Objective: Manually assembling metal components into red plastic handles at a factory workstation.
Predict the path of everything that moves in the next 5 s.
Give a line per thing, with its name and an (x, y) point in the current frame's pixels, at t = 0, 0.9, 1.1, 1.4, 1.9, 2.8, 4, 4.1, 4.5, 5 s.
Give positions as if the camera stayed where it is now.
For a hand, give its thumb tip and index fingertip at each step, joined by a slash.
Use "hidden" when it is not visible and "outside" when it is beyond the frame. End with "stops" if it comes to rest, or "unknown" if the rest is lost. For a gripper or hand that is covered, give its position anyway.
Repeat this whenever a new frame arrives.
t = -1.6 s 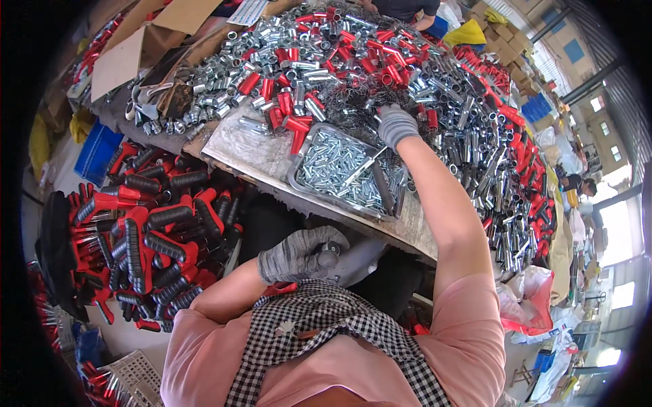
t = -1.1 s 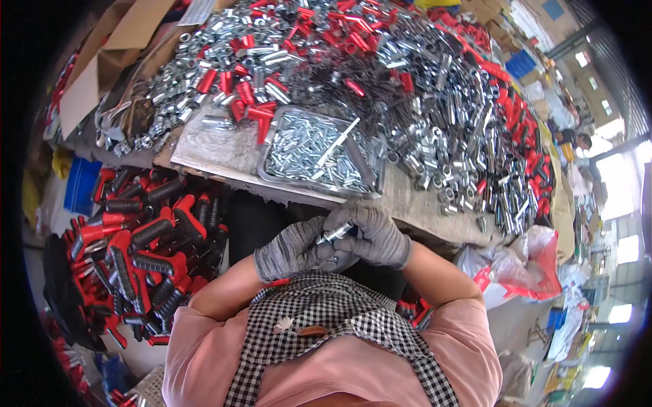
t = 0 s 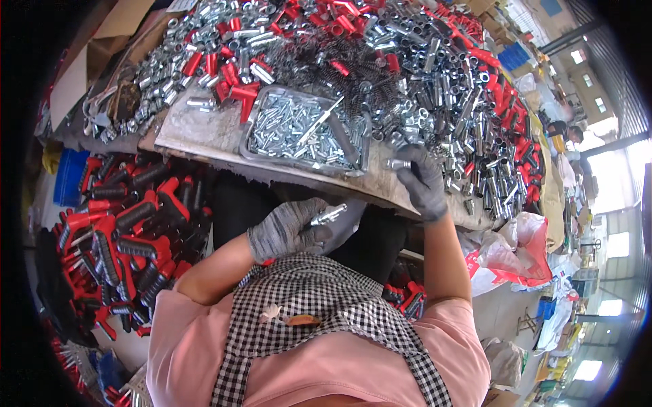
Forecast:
red-handled tool with steel barrel: (316, 221) (317, 222) (321, 225) (324, 220) (326, 227) (312, 238) (311, 236) (311, 234) (281, 225) (347, 229)
short chrome end cap: (399, 164) (358, 222) (346, 232) (378, 220) (362, 219) (346, 232) (344, 232) (342, 229) (274, 203) hidden
left hand: (330, 232)/(331, 211) (331, 235)/(334, 205) (334, 242)/(337, 220) (336, 239)/(332, 217) (339, 245)/(338, 220) (332, 252)/(325, 232) (331, 250)/(329, 228) (332, 249)/(329, 229) (305, 221)/(297, 210) (348, 231)/(351, 226)
right hand: (400, 171)/(399, 159) (374, 224)/(356, 205) (366, 233)/(344, 215) (390, 227)/(375, 200) (361, 234)/(366, 206) (358, 231)/(369, 194) (338, 245)/(337, 223) (336, 242)/(336, 223) (337, 255)/(329, 207) (360, 243)/(350, 234)

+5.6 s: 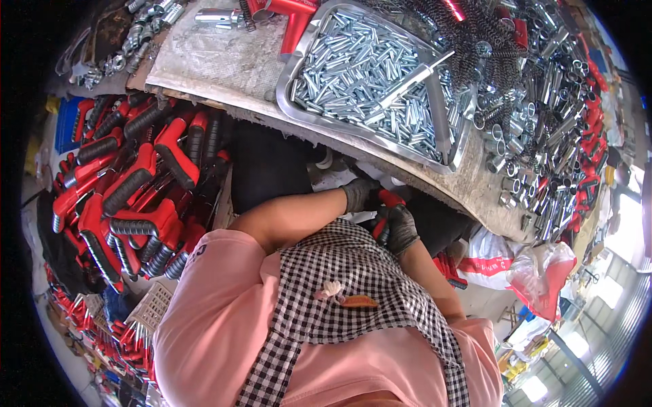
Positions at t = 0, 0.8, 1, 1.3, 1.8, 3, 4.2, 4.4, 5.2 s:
red-handled tool with steel barrel: (387, 200) (379, 196) (377, 194) (373, 192) (397, 246) hidden hidden hidden hidden
long steel plunger rod: (412, 81) (412, 81) (412, 81) (412, 81) (412, 81) (412, 81) (436, 171) (394, 170) (419, 146)
narrow chrome inner sleeve: hidden hidden hidden hidden hidden hidden (454, 217) (423, 185) (466, 146)
left hand: (382, 200)/(387, 197) (357, 197)/(355, 177) (355, 187)/(351, 181) (364, 214)/(366, 208) (376, 190)/(371, 189) (398, 248)/(400, 235) (462, 244)/(461, 198) (435, 223)/(448, 170) (399, 18)/outside
right hand: (387, 204)/(382, 193) (333, 164)/(327, 158) (337, 178)/(333, 170) (370, 206)/(364, 191) (422, 273)/(394, 251) (409, 260)/(417, 247) (445, 221)/(470, 203) (424, 235)/(401, 199) (431, 179)/(424, 156)

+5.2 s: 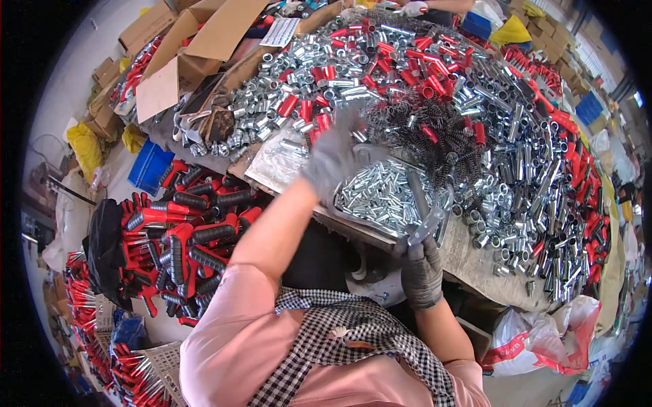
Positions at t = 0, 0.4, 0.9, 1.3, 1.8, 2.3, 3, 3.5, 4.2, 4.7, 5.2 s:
long steel plunger rod: (416, 238) (412, 258) (403, 277) (447, 264) (434, 265) (443, 264) (431, 212) (426, 207) (425, 204) (427, 201) (428, 195)
narrow chrome inner sleeve: (432, 222) (411, 240) (397, 267) (463, 240) (429, 243) (435, 245) (442, 182) (413, 192) (421, 178) (429, 175) (438, 167)
left hand: (382, 156)/(359, 110) (340, 105)/(322, 89) (400, 285)/(407, 267) (404, 175)/(383, 157) (349, 129)/(341, 123) (359, 148)/(354, 145) (389, 202)/(394, 180) (385, 190)/(395, 194) (392, 203)/(394, 231) (396, 215)/(388, 203) (380, 197)/(393, 216)
right hand: (413, 246)/(408, 234) (407, 274)/(413, 252) (391, 299)/(407, 253) (462, 263)/(447, 251) (458, 282)/(443, 264) (441, 279)/(441, 263) (435, 208)/(430, 196) (428, 215)/(438, 205) (415, 211)/(429, 201) (416, 205)/(431, 197) (409, 198)/(423, 189)

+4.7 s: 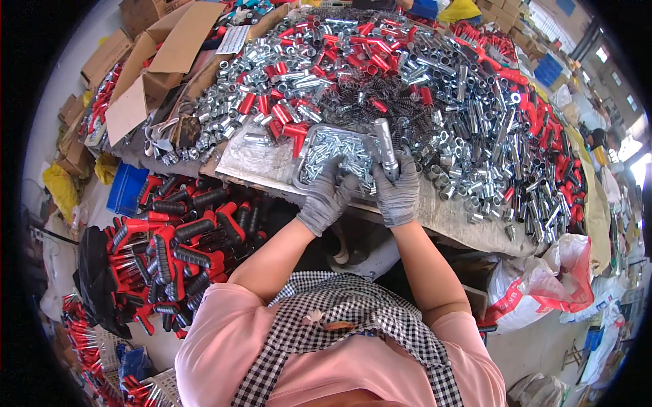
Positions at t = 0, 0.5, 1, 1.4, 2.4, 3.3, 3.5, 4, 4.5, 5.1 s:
long steel plunger rod: (390, 167) (391, 162) (407, 172) (437, 216) (489, 237) (445, 245) (420, 253) (387, 266) (390, 251) (397, 237)
narrow chrome inner sleeve: (384, 138) (392, 130) (386, 152) (413, 200) (488, 220) hidden hidden hidden hidden hidden
slotted steel outer tube: hidden hidden hidden hidden (518, 161) (425, 214) (383, 228) (353, 253) (356, 236) (368, 225)
left hand: (358, 176)/(351, 169) (342, 164)/(357, 181) (320, 172)/(314, 156) (381, 209)/(390, 184) (505, 167)/(514, 149) (413, 202)/(416, 188) (365, 217)/(369, 207) (355, 236)/(344, 242) (348, 207)/(345, 224) (365, 195)/(353, 218)
right hand: (377, 167)/(390, 158) (370, 163)/(382, 153) (393, 175)/(397, 158) (435, 224)/(440, 209) (487, 243)/(487, 237) (446, 261)/(454, 246) (418, 268)/(424, 252) (372, 281)/(384, 261) (369, 268)/(392, 228) (381, 251)/(380, 215)

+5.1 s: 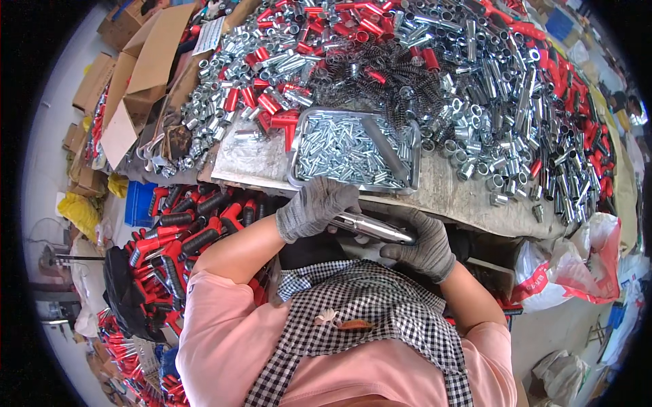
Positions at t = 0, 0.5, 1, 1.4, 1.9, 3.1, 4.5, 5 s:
long steel plunger rod: (402, 236) (406, 228) (411, 237) (411, 258) (394, 258) (404, 245) (391, 251) (402, 246)
slotted steel outer tube: (367, 226) (362, 213) (353, 218) (368, 244) (370, 251) (387, 239) (366, 238) (374, 214)
left hand: (358, 194)/(351, 217) (355, 190)/(350, 204) (336, 178)/(335, 202) (360, 214)/(353, 230) (385, 227)/(375, 240) (384, 225)/(383, 220) (361, 249)/(367, 219) (273, 114)/(266, 113)
right hand: (384, 255)/(383, 210) (385, 250)/(386, 211) (406, 252)/(405, 231) (392, 271)/(408, 240) (375, 275)/(380, 241) (385, 258)/(392, 233) (393, 266)/(392, 235) (398, 254)/(392, 232)

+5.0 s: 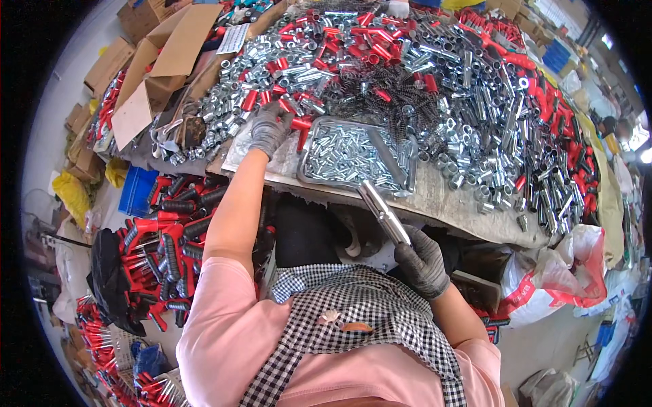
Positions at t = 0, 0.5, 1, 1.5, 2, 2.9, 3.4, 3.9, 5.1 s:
long steel plunger rod: (402, 240) (401, 244) (382, 243) (350, 285) (345, 280) hidden hidden hidden (305, 207)
slotted steel outer tube: (380, 210) (379, 212) (374, 227) (356, 263) (354, 257) hidden hidden hidden hidden
red metal sleeve: hidden hidden (363, 194) (364, 226) (365, 220) (388, 215) (390, 212) (359, 194) (380, 213)
black coil spring: hidden hidden hidden hidden hidden hidden hidden (377, 185) (412, 212)
left hand: (291, 118)/(285, 116) (287, 107)/(284, 105) (348, 183)/(368, 166) (362, 232)/(376, 222) (380, 244)/(377, 241) (383, 229)/(381, 212) (396, 232)/(397, 211) (380, 203)/(366, 193) (359, 225)/(361, 199)
right hand: (400, 246)/(393, 229) (402, 249)/(387, 233) (386, 243)/(370, 233) (371, 269)/(366, 260) (429, 144)/(441, 139) (413, 216)/(413, 201) (417, 202)/(409, 188) (474, 72)/(475, 66) (453, 235)/(443, 204)

